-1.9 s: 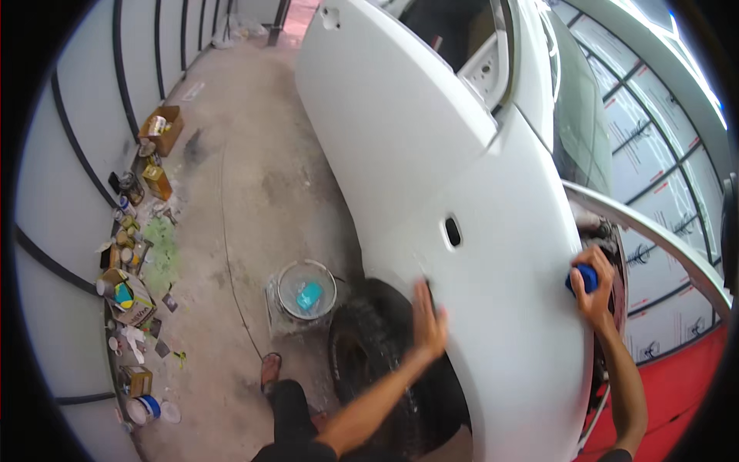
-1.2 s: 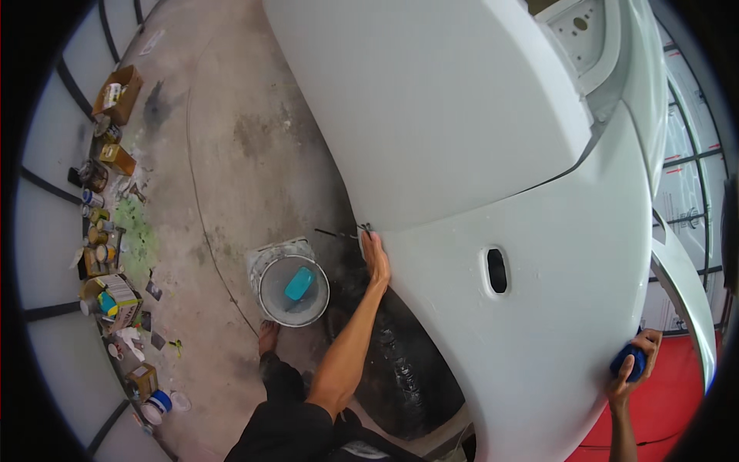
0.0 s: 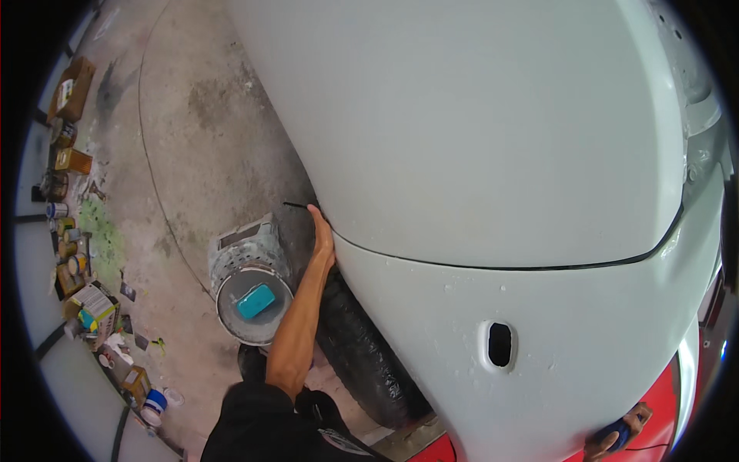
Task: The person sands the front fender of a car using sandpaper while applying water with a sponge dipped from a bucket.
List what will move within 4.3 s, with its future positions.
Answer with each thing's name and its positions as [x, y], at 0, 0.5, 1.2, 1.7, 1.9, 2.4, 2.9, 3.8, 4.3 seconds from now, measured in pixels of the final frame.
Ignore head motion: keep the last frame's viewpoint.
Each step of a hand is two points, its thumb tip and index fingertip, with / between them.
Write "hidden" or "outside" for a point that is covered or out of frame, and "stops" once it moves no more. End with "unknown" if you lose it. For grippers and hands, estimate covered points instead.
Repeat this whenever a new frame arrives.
dark sandpaper on yellow pad: hidden hidden hidden [406, 344] [385, 290] [426, 337] [430, 294] [442, 375] [403, 278]
dark blue sponge: [615, 434] [612, 436] [613, 429] [611, 427] [612, 422] [604, 393] [616, 389] [608, 427] [608, 428]
left hand: [314, 215]/[341, 217] [320, 240]/[335, 233] [335, 258]/[347, 246] [424, 354]/[387, 303] [403, 315]/[374, 275] [445, 343]/[405, 288] [465, 346]/[416, 288] [450, 363]/[418, 304] [415, 321]/[386, 275]
right hand: [617, 418]/[625, 407] [616, 421]/[624, 410] [609, 428]/[620, 415] [608, 422]/[622, 406] [600, 411]/[616, 410] [604, 381]/[618, 391] [610, 378]/[627, 384] [601, 419]/[616, 416] [599, 421]/[615, 418]

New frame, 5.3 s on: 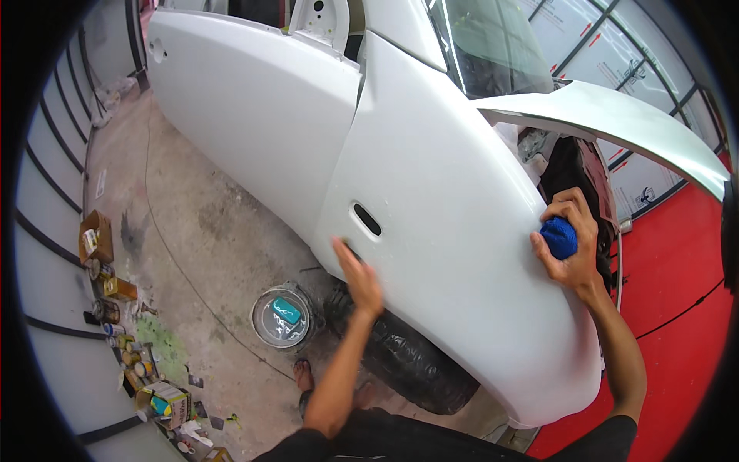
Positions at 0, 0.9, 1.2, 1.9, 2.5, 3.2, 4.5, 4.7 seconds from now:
dark sandpaper on yellow pad: [351, 253] [324, 256] [332, 264] [333, 267] [345, 278] [325, 232] [394, 274] [345, 208]
left hand: [368, 265]/[339, 240] [344, 272]/[334, 262] [344, 275]/[334, 269] [337, 268]/[334, 267] [336, 270]/[338, 273] [354, 249]/[326, 238] [409, 281]/[366, 241] [384, 248]/[340, 216]

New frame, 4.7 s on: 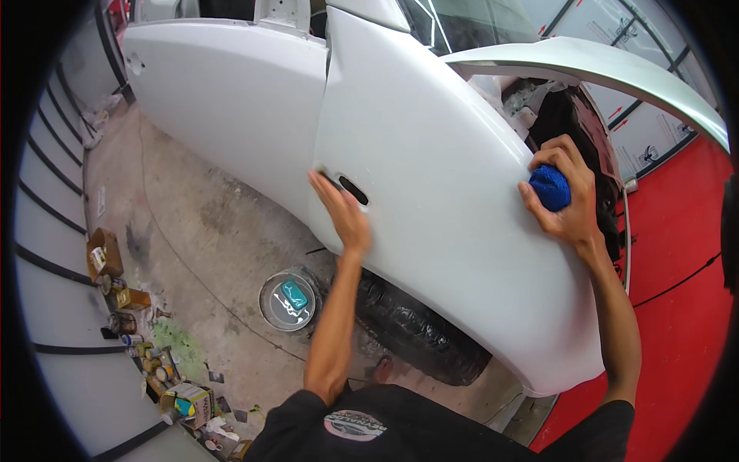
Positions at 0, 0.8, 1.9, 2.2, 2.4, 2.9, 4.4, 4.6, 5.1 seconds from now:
dark sandpaper on yellow pad: [330, 182] [348, 192] [321, 189] [344, 217] [351, 224] [371, 246] [371, 242] [332, 183] [379, 234]
left hand: [372, 217]/[328, 191] [382, 227]/[335, 194] [353, 215]/[319, 200] [369, 233]/[333, 211] [363, 230]/[329, 211] [377, 246]/[338, 218] [382, 241]/[342, 211] [363, 214]/[324, 191] [400, 246]/[355, 210]

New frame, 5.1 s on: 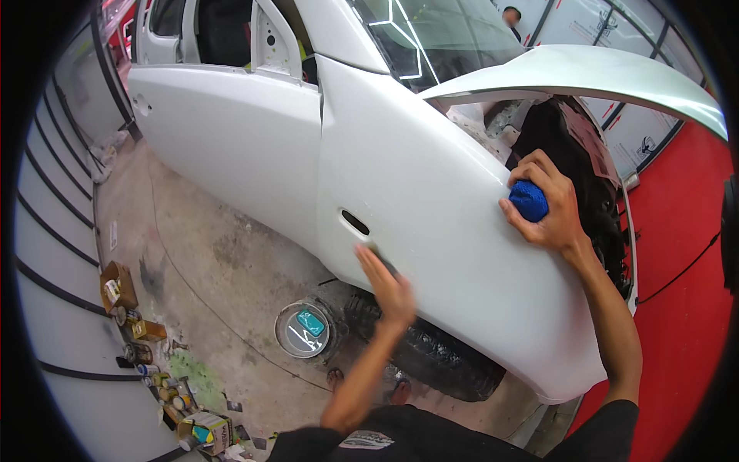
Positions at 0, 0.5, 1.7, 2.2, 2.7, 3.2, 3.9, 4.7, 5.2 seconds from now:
dark sandpaper on yellow pad: [382, 261] [423, 282] [369, 209] [345, 175] [388, 217] [415, 289] [338, 206] [340, 223] [341, 214]
left hand: [402, 271]/[358, 241] [427, 286]/[379, 252] [412, 236]/[359, 208] [390, 204]/[337, 184] [421, 237]/[363, 201] [434, 288]/[384, 249] [351, 232]/[330, 213] [338, 224]/[328, 202] [344, 203]/[327, 185]

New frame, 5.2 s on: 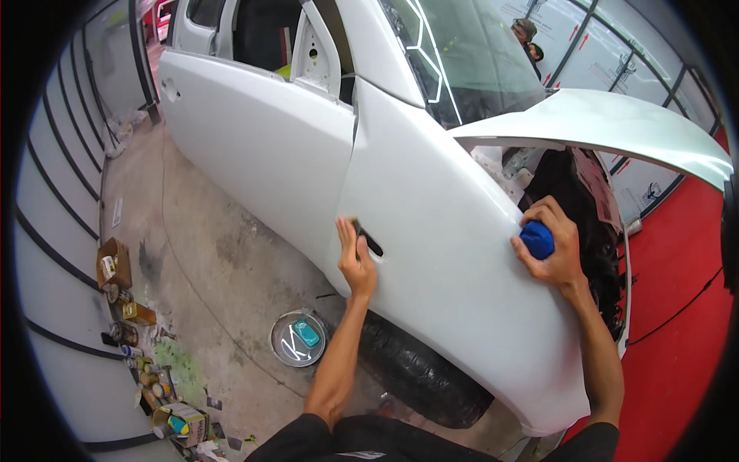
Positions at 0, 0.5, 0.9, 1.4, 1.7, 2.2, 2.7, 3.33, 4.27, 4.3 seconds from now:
dark sandpaper on yellow pad: [358, 232] [374, 159] [383, 135] [396, 132] [389, 115] [424, 160] [448, 261] [384, 210] [451, 317] [451, 314]
left hand: [362, 223]/[347, 202] [404, 198]/[363, 158] [420, 181]/[372, 136] [436, 181]/[388, 130] [432, 168]/[381, 119] [450, 184]/[400, 130] [462, 267]/[417, 207] [425, 251]/[375, 209] [443, 280]/[397, 234] [444, 280]/[398, 234]

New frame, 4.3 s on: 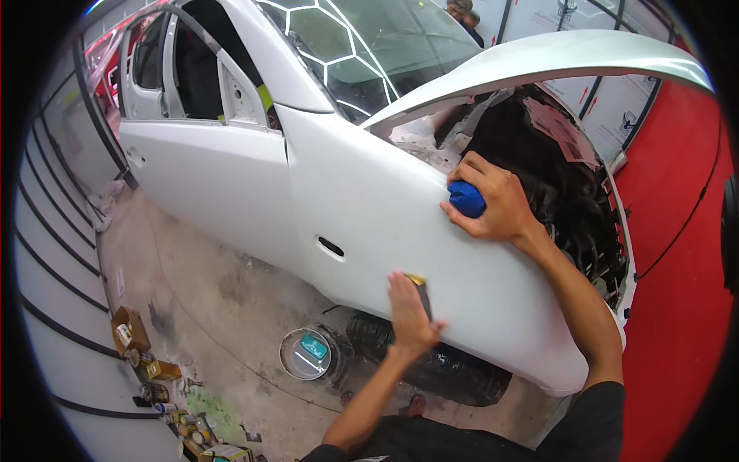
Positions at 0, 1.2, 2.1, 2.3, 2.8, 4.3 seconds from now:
dark sandpaper on yellow pad: [420, 295] [377, 256] [403, 286] [308, 191] [318, 190] [372, 228]
left hand: [404, 264]/[351, 232] [394, 259]/[343, 227] [418, 287]/[368, 247] [356, 229]/[311, 206] [364, 228]/[317, 203] [406, 257]/[356, 211]

